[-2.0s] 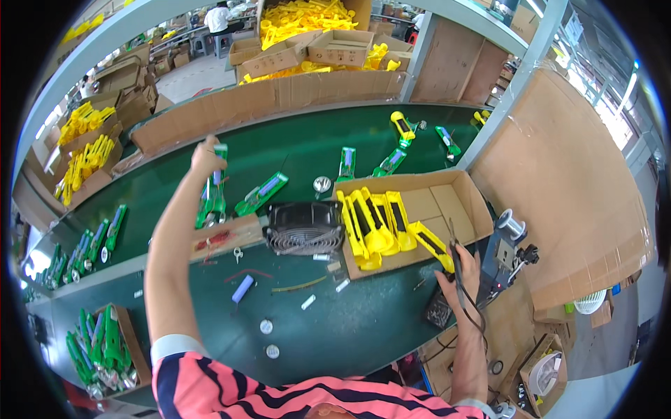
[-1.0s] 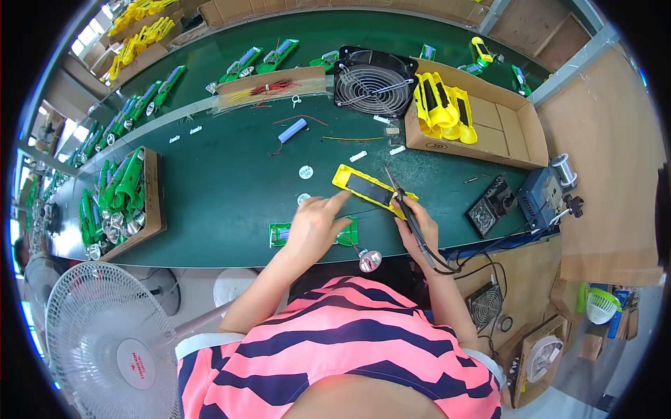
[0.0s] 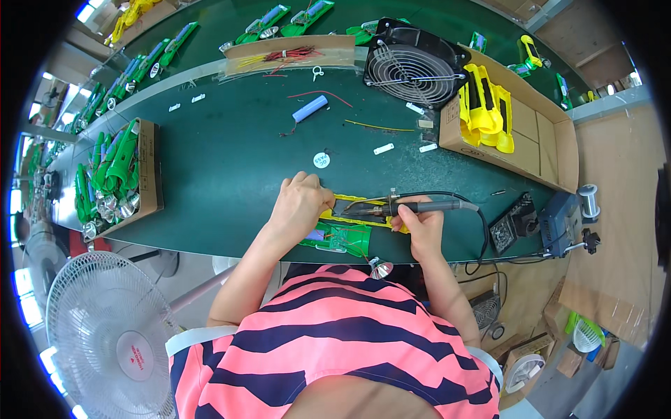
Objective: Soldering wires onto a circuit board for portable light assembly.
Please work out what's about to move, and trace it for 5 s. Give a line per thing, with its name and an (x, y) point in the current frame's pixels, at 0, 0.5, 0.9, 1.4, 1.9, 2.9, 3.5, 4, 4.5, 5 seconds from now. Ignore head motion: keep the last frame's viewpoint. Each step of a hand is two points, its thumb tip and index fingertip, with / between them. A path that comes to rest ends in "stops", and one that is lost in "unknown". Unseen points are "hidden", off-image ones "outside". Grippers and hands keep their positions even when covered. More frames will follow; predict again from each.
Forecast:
soldering iron: (411, 207) (406, 209) (414, 209) (418, 230) (423, 224) (410, 220) (450, 218) (435, 214) (446, 225) (395, 231)
left hand: (322, 205)/(326, 205) (321, 205)/(325, 204) (322, 206)/(324, 205) (322, 202)/(323, 203) (320, 204)/(323, 201) (351, 215)/(355, 210) stops
right hand: (398, 208)/(398, 203) (391, 207)/(390, 204) (403, 208)/(401, 202) (398, 238)/(412, 212) (401, 232)/(412, 206) (390, 224)/(400, 197) (437, 218)/(438, 208) (421, 215)/(422, 208) (432, 226)/(433, 215) (371, 252)/(393, 207)

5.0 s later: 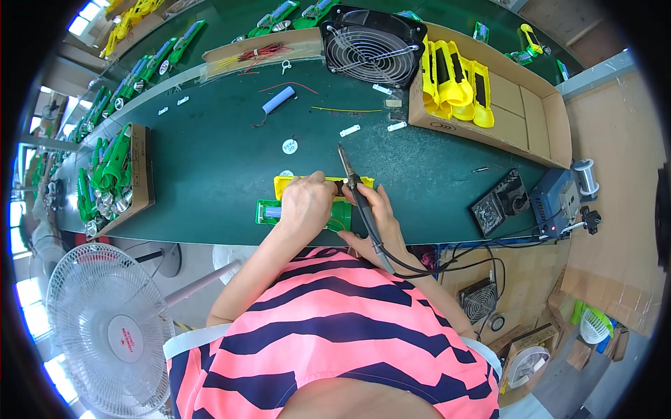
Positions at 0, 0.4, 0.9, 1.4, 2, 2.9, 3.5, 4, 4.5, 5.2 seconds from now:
green flashlight housing with battery and circuit board: (304, 215) (304, 215) (315, 203) stops
yellow flashlight housing with solar panel: (324, 189) (327, 186) (328, 171) stops
soldering iron: (365, 212) (360, 210) (379, 202) (404, 233) (397, 224) (410, 227) (409, 229) (409, 227) (404, 224) (402, 222)
left hand: (326, 196)/(328, 195) (300, 191)/(289, 193) (324, 205)/(315, 192) (320, 213)/(318, 209) (317, 211)/(315, 209) (317, 209)/(316, 206) (273, 233)/(280, 217) (316, 221)/(321, 214) (319, 220)/(325, 211) (316, 225)/(324, 211)
right hand: (343, 234)/(359, 186) (343, 232)/(356, 184) (357, 218)/(369, 175) (385, 232)/(391, 220) (383, 222)/(388, 214) (394, 223)/(397, 213) (396, 224)/(401, 215) (394, 228)/(400, 213) (392, 223)/(396, 213) (390, 220)/(393, 213)

